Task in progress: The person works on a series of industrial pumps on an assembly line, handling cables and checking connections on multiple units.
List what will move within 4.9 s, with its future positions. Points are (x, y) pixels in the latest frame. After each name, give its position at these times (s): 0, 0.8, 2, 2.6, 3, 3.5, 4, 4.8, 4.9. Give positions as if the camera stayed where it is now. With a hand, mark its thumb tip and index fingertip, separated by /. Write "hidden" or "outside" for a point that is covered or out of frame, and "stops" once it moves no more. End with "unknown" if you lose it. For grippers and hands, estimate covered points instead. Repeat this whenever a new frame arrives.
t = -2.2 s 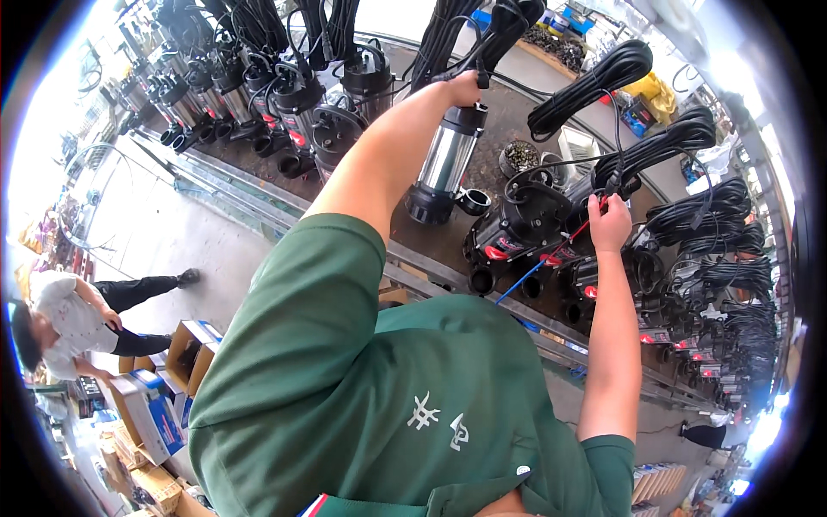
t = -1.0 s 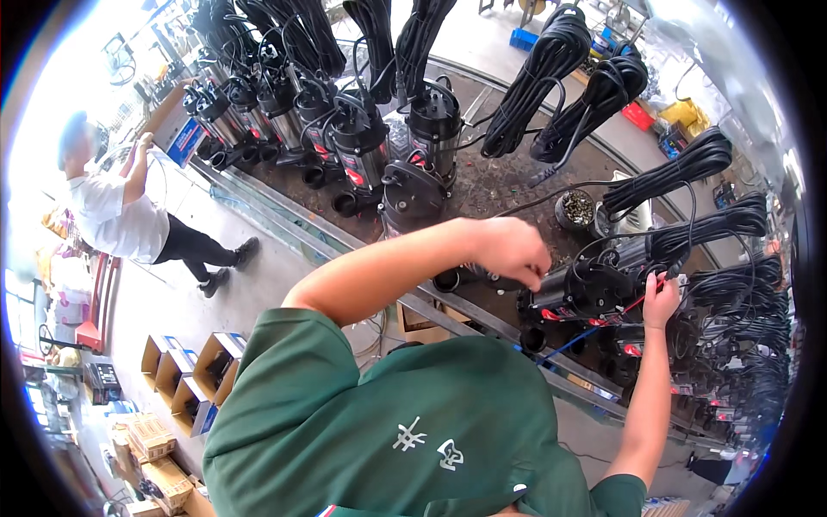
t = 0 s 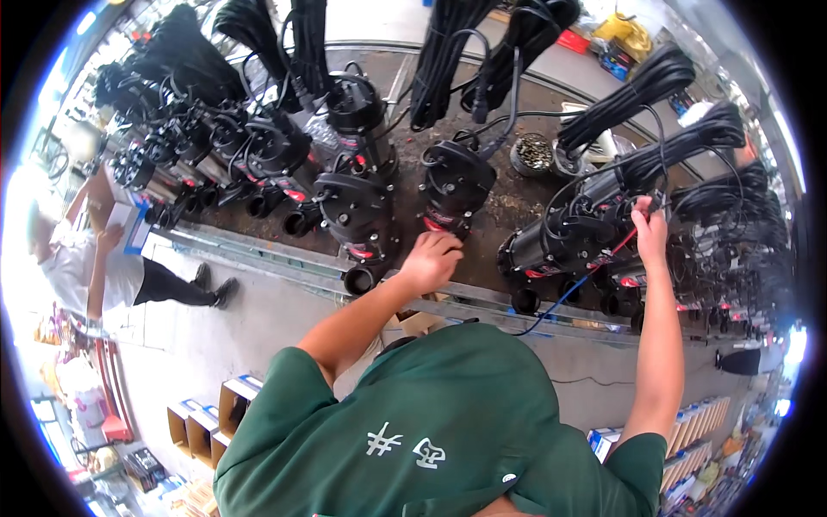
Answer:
red and blue test lead: (602, 261) (608, 290) (636, 280) (670, 268) (666, 272) (667, 274) (661, 279) stops
steel and black submersible pump: (455, 187) (459, 142) stops
steel and black submersible pump: (558, 246) (558, 246) (558, 246) (558, 246) (558, 246) (558, 246) (558, 246) (486, 216) (476, 217)
black power cord plug: hidden hidden (707, 206) (696, 200) (688, 202) (685, 213) (689, 210) stops
left hand: (453, 261)/(460, 253) (438, 253)/(442, 245) (667, 215)/(673, 205) (705, 214)/(701, 207) (694, 209)/(690, 200) (689, 219)/(686, 211) (632, 223)/(630, 215) (488, 144)/(477, 152) (476, 145)/(467, 152)
right hand: (636, 212)/(639, 201) (642, 209)/(643, 208) (660, 238)/(667, 212) (693, 229)/(693, 217) (689, 227)/(687, 213) (687, 234)/(686, 219) (691, 219)/(683, 208) (690, 215)/(681, 218) (688, 214)/(681, 220)

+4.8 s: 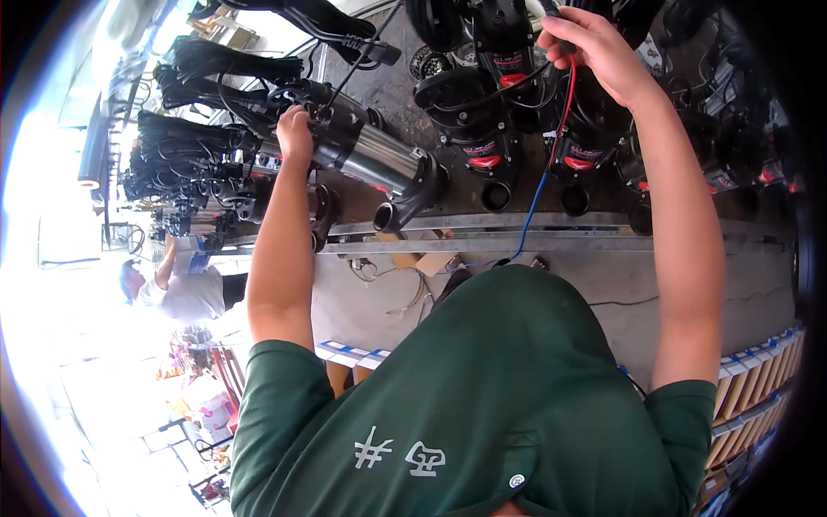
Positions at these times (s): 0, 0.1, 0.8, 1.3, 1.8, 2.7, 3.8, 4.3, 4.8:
red and blue test lead: (553, 149) (555, 143) (559, 138) (552, 130) (558, 131) (578, 142) (577, 140) (559, 141) (555, 132)
steel and black submersible pump: (371, 155) (365, 159) (373, 186) (365, 162) (368, 149) (388, 155) (353, 161) (353, 137) (353, 137)
black power cord plug: (548, 10) (546, 10) (534, 4) (526, 1) (546, 12) (576, 33) (574, 27) (558, 19) (554, 10)
left hand: (307, 112)/(307, 121) (300, 118)/(303, 125) (318, 186)/(306, 160) (336, 143)/(343, 119) (337, 80)/(339, 58) (370, 81)/(367, 60) (409, 224)/(410, 215) (421, 221)/(417, 215) (422, 207)/(415, 206)
right hand: (548, 20)/(544, 34) (543, 21)/(544, 36) (545, 20)/(543, 34) (524, 20)/(523, 30) (531, 20)/(534, 32) (575, 13)/(572, 26) (578, 15)/(575, 25) (568, 19)/(566, 33) (566, 23)/(565, 35)

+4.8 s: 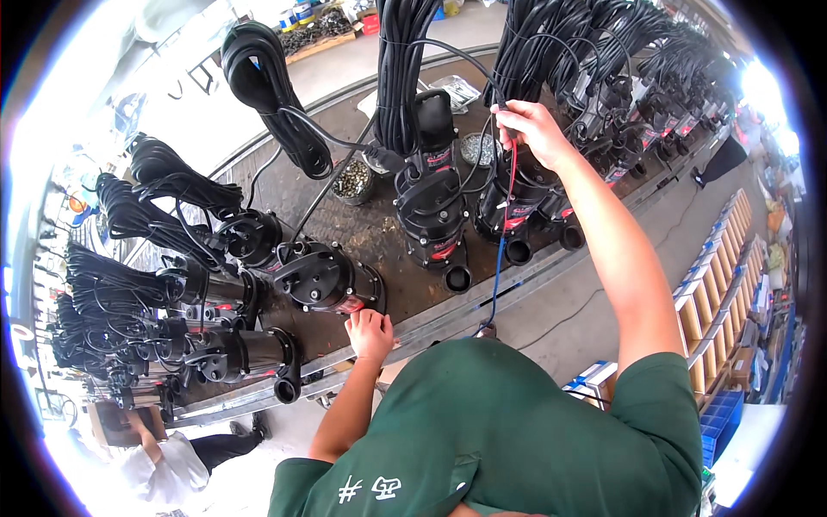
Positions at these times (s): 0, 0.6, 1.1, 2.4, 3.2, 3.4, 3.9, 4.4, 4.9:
red and blue test lead: (508, 200) (518, 209) (546, 211) (593, 191) (580, 192) stops
steel and black submersible pump: (432, 217) (432, 217) (448, 225) (445, 220) (446, 252) (447, 251) (454, 248) (463, 249) (459, 239)
black power cord plug: (499, 103) (512, 99) (529, 111) (516, 111) stops
black power cord plug: hidden hidden (580, 135) (584, 106) (562, 105) (573, 106) (571, 101) (575, 106) (587, 104)
left hand: (387, 317)/(380, 318) (394, 266)/(387, 256) (445, 180)/(430, 172) (435, 134)/(426, 135) (440, 195)/(426, 197) (453, 200)/(440, 204) (473, 225)/(467, 208) (481, 219)/(470, 210) (486, 167)/(485, 158)
right hand: (499, 111)/(496, 121) (497, 112)/(489, 123) (506, 128)/(503, 131) (578, 115)/(563, 114) (567, 118)/(558, 120) (573, 115)/(567, 117) (574, 111)/(557, 95) (572, 116)/(564, 111) (580, 112)/(577, 110)

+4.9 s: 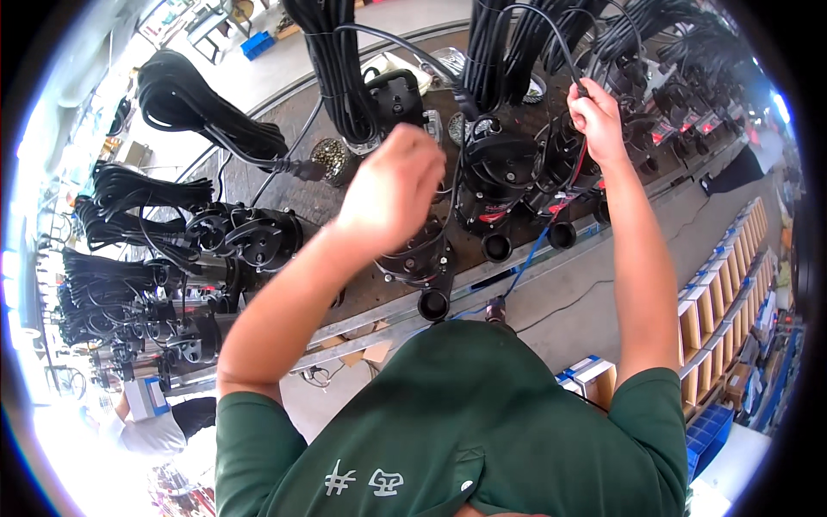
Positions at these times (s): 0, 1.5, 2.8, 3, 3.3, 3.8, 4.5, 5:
steel and black submersible pump: (398, 106) (381, 124) (394, 148) (368, 129) (372, 122) (409, 139) (375, 131) (375, 131)
left hand: (435, 168)/(437, 156) (332, 50)/(334, 50) (377, 138)/(390, 128) (321, 94)/(328, 92) (323, 76)/(337, 72) (400, 107)/(396, 102) (362, 193)/(364, 182) (405, 208)/(402, 191)
right hand: (573, 98)/(569, 95) (576, 83)/(568, 84) (577, 86)/(569, 85) (571, 84)/(568, 91) (570, 84)/(569, 91) (571, 86)/(565, 85) (572, 84)/(560, 92) (560, 85)/(550, 93)

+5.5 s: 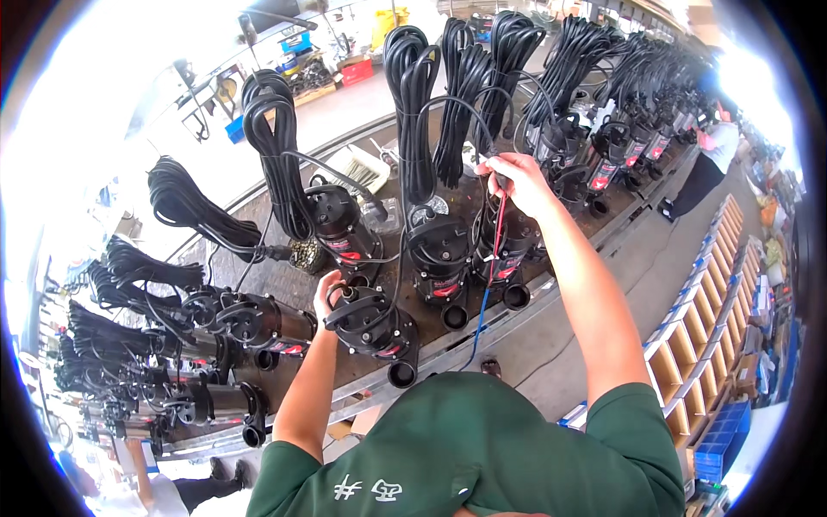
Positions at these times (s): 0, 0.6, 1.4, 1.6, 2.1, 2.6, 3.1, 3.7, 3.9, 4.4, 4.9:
red and blue test lead: (495, 258) (539, 247) (543, 226) (527, 215) (539, 216) (542, 222) (541, 223) (554, 227) (550, 231) (551, 233) (549, 240)
steel and black submersible pump: (372, 323) (385, 326) (384, 311) (383, 311) (385, 312) (346, 318) (332, 304) (330, 307) (325, 307) (316, 312) (310, 326)
black power cord plug: (494, 158) (522, 168) (486, 170) stops
black power cord plug: hidden (526, 126) (514, 127) (495, 131) (519, 133) (541, 139) (537, 130) (545, 145) (542, 143) hidden hidden
left hand: (339, 282)/(339, 272) (369, 290)/(359, 285) (359, 264)/(354, 273) (357, 266)/(351, 275) (358, 266)/(351, 274) (294, 271)/(288, 284) (278, 250)/(273, 260) (279, 244)/(274, 260) (271, 247)/(265, 254) (252, 259)/(252, 265) (249, 270)/(254, 279)
right hand: (494, 161)/(484, 170) (531, 176)/(511, 176) (516, 143)/(514, 141) (499, 139)/(503, 125) (524, 132)/(511, 130) (539, 131)/(535, 143) (543, 135)/(526, 127) (539, 158)/(534, 147) (533, 155)/(537, 152) (528, 157)/(535, 157) (528, 158)/(533, 158)

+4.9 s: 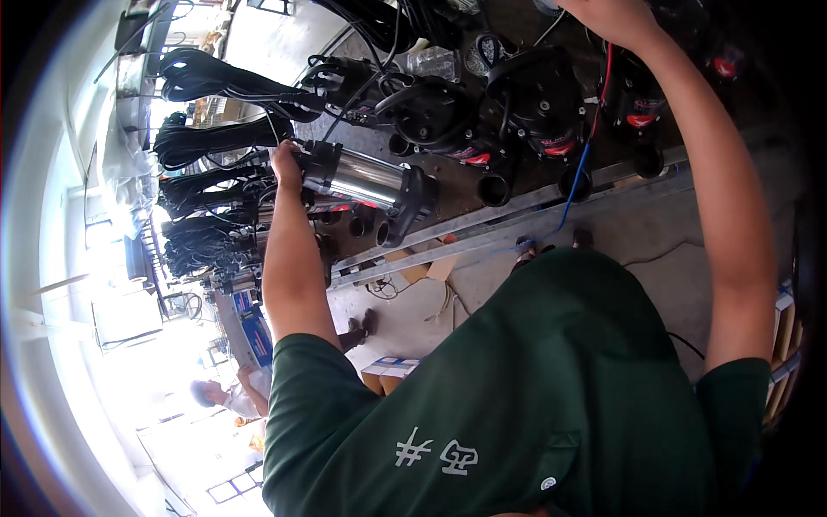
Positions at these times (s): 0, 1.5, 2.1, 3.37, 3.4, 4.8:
red and blue test lead: (594, 123) (602, 109) (620, 87) (621, 73) (619, 76) (628, 122)
steel and black submersible pump: (362, 178) (384, 166) (378, 186) (355, 198) (356, 196) (340, 191)
left hand: (290, 142)/(298, 147) (317, 121)/(316, 111) (314, 131)/(315, 127) (448, 232)/(443, 222) (448, 231)/(443, 221) (526, 151)/(519, 122)
right hand: outside outside outside outside outside outside/(590, 6)

